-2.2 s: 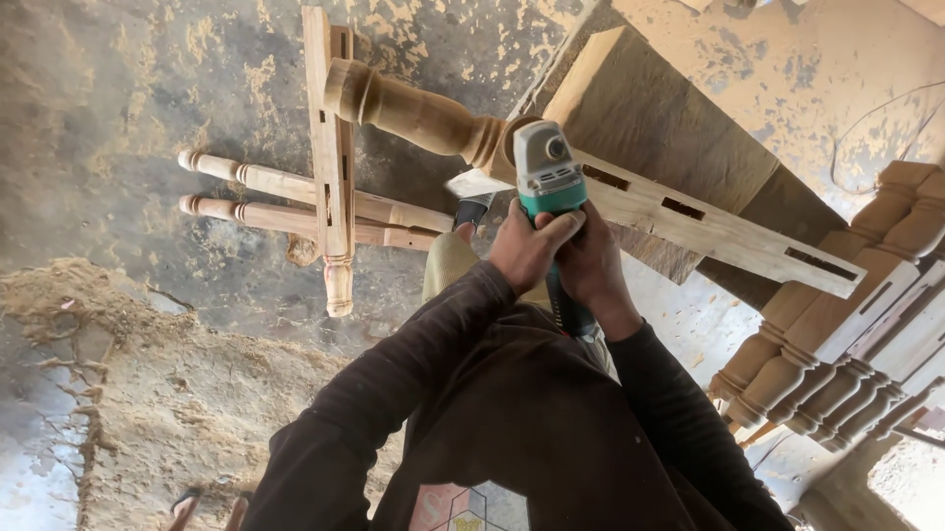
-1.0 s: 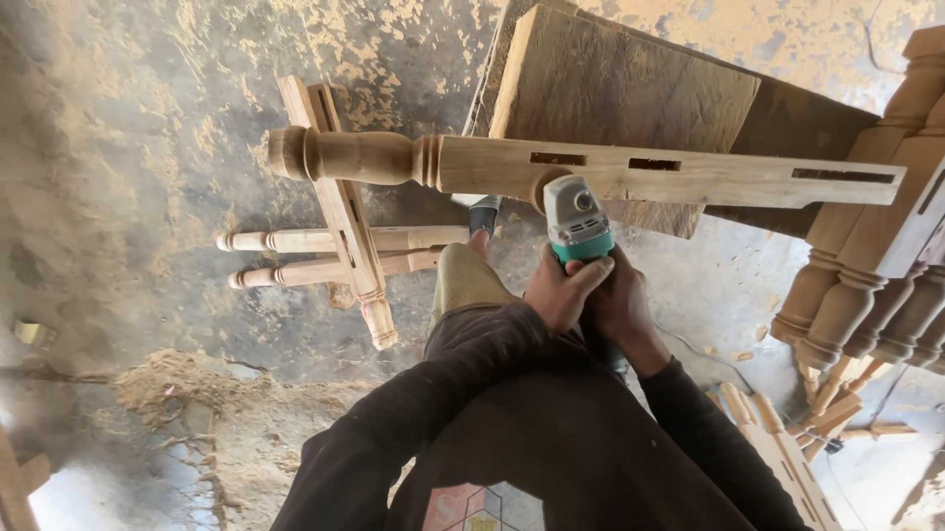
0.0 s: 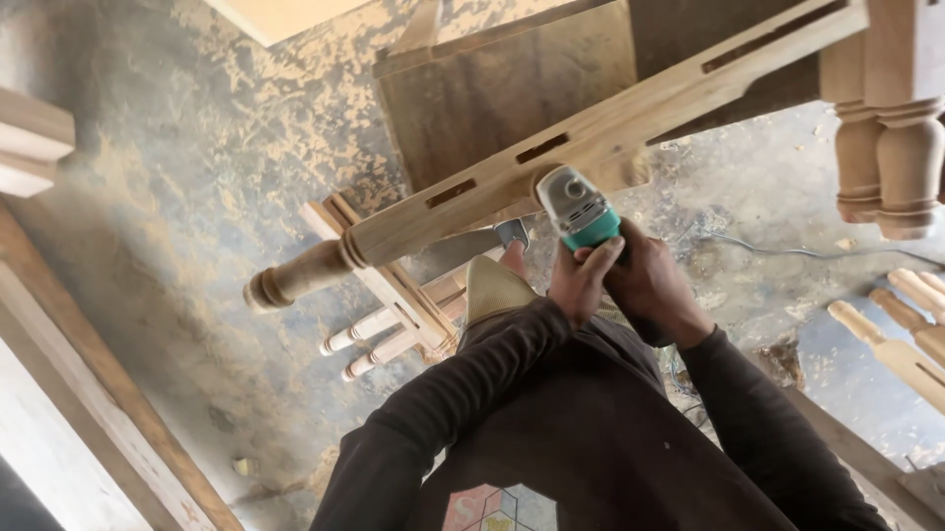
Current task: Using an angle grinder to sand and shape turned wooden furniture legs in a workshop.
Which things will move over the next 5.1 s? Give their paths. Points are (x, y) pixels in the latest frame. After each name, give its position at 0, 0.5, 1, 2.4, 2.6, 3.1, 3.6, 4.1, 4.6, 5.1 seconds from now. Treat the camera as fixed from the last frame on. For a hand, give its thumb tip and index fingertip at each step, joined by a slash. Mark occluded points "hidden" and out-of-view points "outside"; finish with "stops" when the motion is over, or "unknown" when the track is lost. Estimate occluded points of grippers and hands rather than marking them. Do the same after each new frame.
green and silver angle grinder: (594, 230) (800, 200) (817, 251) (685, 205) (729, 187) (876, 118) (811, 129) (722, 151) (880, 116) (883, 126)
long turned wooden leg with slots: (529, 168) (531, 160) (483, 178) (495, 180) (495, 180) (495, 180) (513, 169) (511, 172) stops
left hand: (611, 238)/(605, 226) (529, 198)/(515, 133) (494, 215)/(481, 158) (716, 199)/(676, 184) (763, 188)/(719, 189) (802, 150)/(761, 141) (513, 132)/(499, 153) (509, 140)/(494, 159) stops
right hand: (583, 254)/(596, 227) (809, 184)/(779, 195) (845, 232)/(798, 236) (679, 218)/(686, 201) (732, 202)/(737, 187) (878, 102)/(845, 120) (811, 119)/(804, 134) (716, 164)/(712, 151) (886, 89)/(856, 117) (889, 104)/(855, 127)

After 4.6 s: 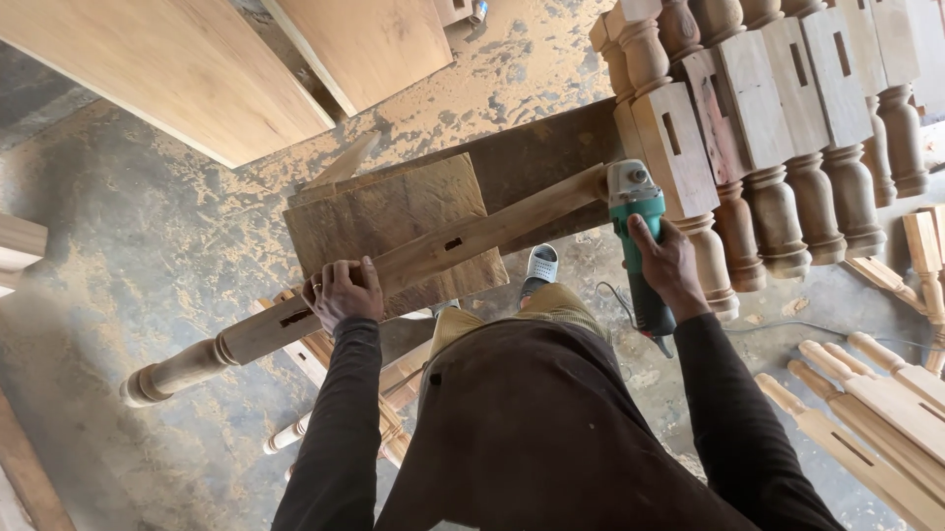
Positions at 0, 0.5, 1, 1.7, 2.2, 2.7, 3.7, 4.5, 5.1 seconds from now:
green and silver angle grinder: (641, 236) (644, 244) (549, 277) (582, 265) (674, 225) (665, 224) (638, 217) (514, 260) (521, 269)
right hand: (631, 219)/(633, 234) (634, 231)/(634, 242) (538, 276)/(550, 274) (570, 263)/(583, 265) (662, 212)/(663, 226) (653, 212)/(656, 227) (627, 207)/(630, 220) (501, 261)/(519, 261) (507, 255)/(515, 261)

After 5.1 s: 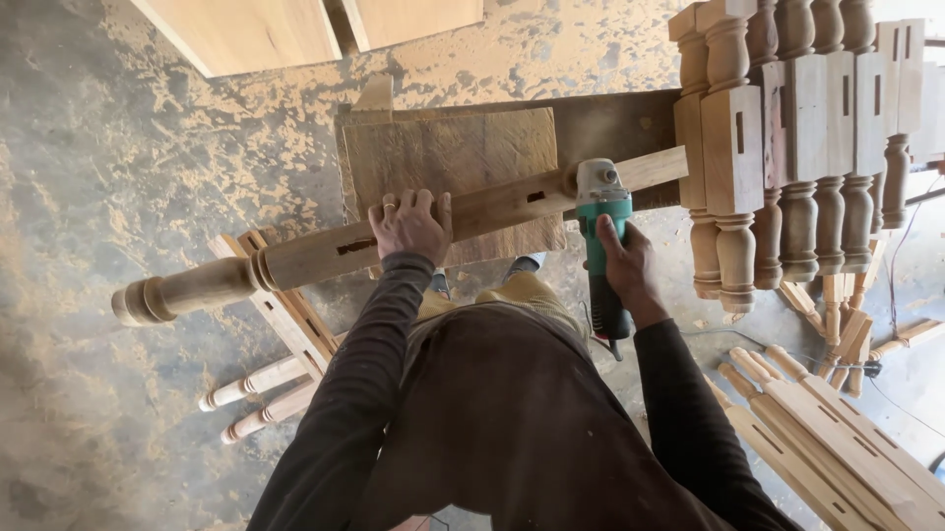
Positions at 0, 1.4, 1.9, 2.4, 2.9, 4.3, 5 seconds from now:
green and silver angle grinder: (605, 235) (729, 200) (721, 205) (709, 212) (680, 219) (732, 217) (740, 202)
left hand: (445, 192)/(426, 206) (455, 185)/(441, 197) (457, 181)/(442, 193) (446, 188)/(433, 199) (450, 183)/(436, 193) (453, 185)/(439, 198) (458, 188)/(443, 201)
right hand: (601, 218)/(592, 228) (731, 182)/(711, 201) (725, 194)/(708, 209) (720, 200)/(707, 212) (687, 213)/(676, 221) (733, 206)/(718, 218) (741, 190)/(722, 203)

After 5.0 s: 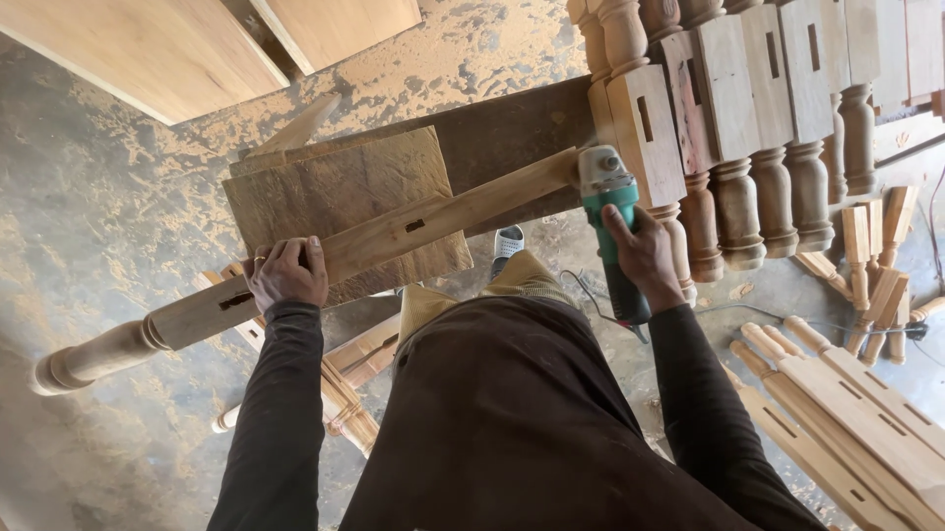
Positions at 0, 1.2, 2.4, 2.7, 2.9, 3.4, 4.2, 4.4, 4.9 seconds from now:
green and silver angle grinder: (614, 221) (467, 265) (387, 311) (323, 319) (285, 335) (324, 328) (349, 325) (390, 317) (433, 301)
long turned wooden leg with slots: (334, 258) (355, 239) stops
left hand: (313, 236)/(308, 247) (462, 267)/(481, 271) (388, 321)/(403, 309) (324, 327)/(343, 318) (292, 334)/(315, 323) (321, 337)/(344, 327) (349, 329)/(368, 320) (390, 325)/(402, 311) (437, 317)/(451, 303)
right hand: (605, 212)/(604, 221) (456, 272)/(473, 261) (402, 362)/(419, 338) (355, 369)/(375, 332) (323, 380)/(336, 335) (359, 376)/(376, 335) (384, 373)/(397, 329) (418, 369)/(439, 333) (438, 355)/(459, 332)

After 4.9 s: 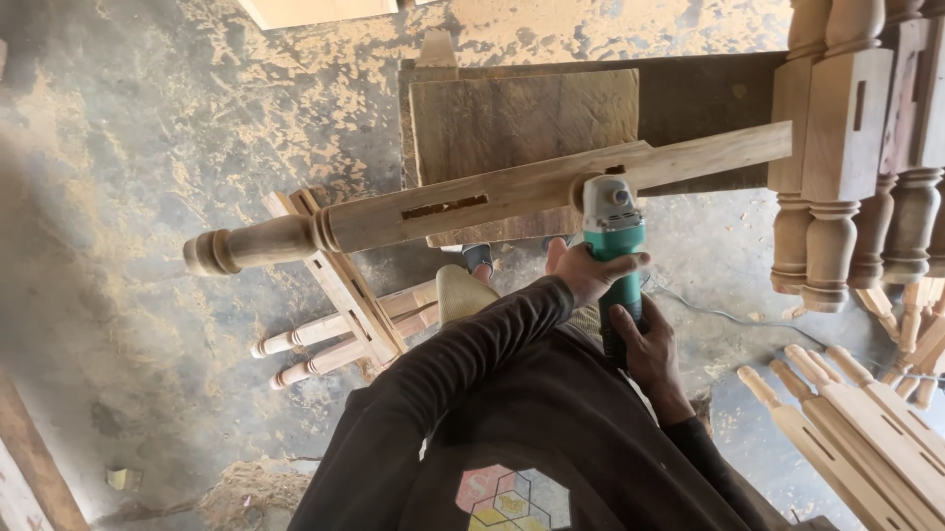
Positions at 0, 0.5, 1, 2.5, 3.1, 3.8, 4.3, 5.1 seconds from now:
green and silver angle grinder: (617, 254) (470, 245) (492, 226) (593, 219) (506, 232) (506, 227) (591, 211) (610, 218)
left hand: (645, 266)/(632, 259) (491, 243)/(495, 241) (516, 222)/(516, 224) (617, 221)/(609, 218) (526, 233)/(524, 235) (526, 220)/(525, 220) (616, 204)/(610, 203) (637, 219)/(627, 223)
right hand: (618, 308)/(624, 291) (508, 295)/(517, 256) (523, 281)/(535, 248) (606, 273)/(609, 258) (537, 282)/(544, 258) (542, 274)/(553, 243) (623, 260)/(630, 231) (647, 266)/(652, 241)

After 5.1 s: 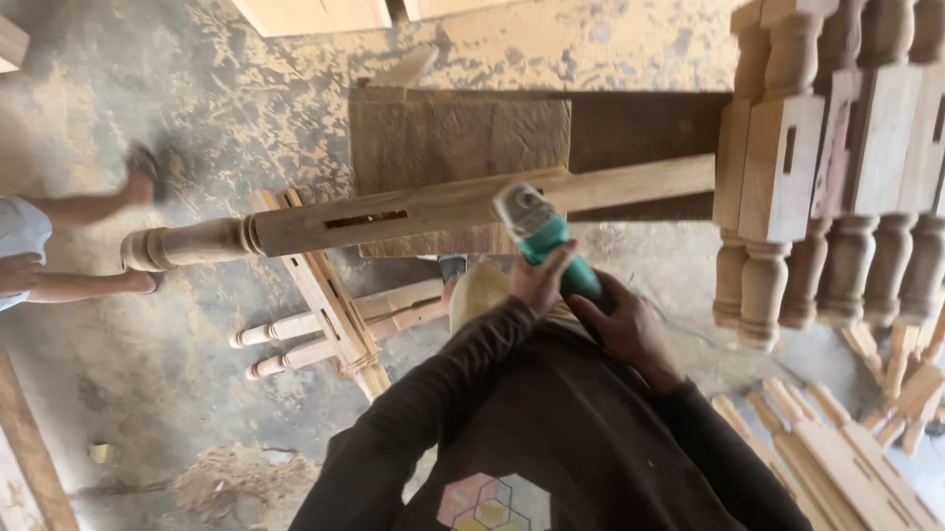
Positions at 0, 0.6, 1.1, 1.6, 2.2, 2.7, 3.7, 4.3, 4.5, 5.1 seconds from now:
green and silver angle grinder: (549, 246) (563, 242) (552, 245) (519, 259) (644, 232) (691, 221) (678, 263) (611, 243) (647, 234) (552, 246)
long turned wooden leg with slots: (443, 207) (443, 207) (443, 207) (443, 207) (443, 207) (443, 207) (485, 221) (435, 203) stops
left hand: (572, 250)/(570, 251) (587, 243)/(582, 246) (573, 249)/(572, 251) (543, 264)/(542, 267) (674, 235)/(656, 242) (720, 230)/(690, 229) (443, 224)/(415, 209) (397, 205)/(376, 198) (400, 205)/(378, 196) (391, 202)/(378, 194)
right hand: (580, 298)/(593, 271) (574, 294)/(593, 274) (558, 300)/(581, 277) (535, 315)/(560, 288) (641, 287)/(660, 272) (672, 251)/(701, 225) (652, 265)/(668, 252) (590, 246)/(606, 230) (620, 227)/(635, 220) (530, 255)/(547, 231)

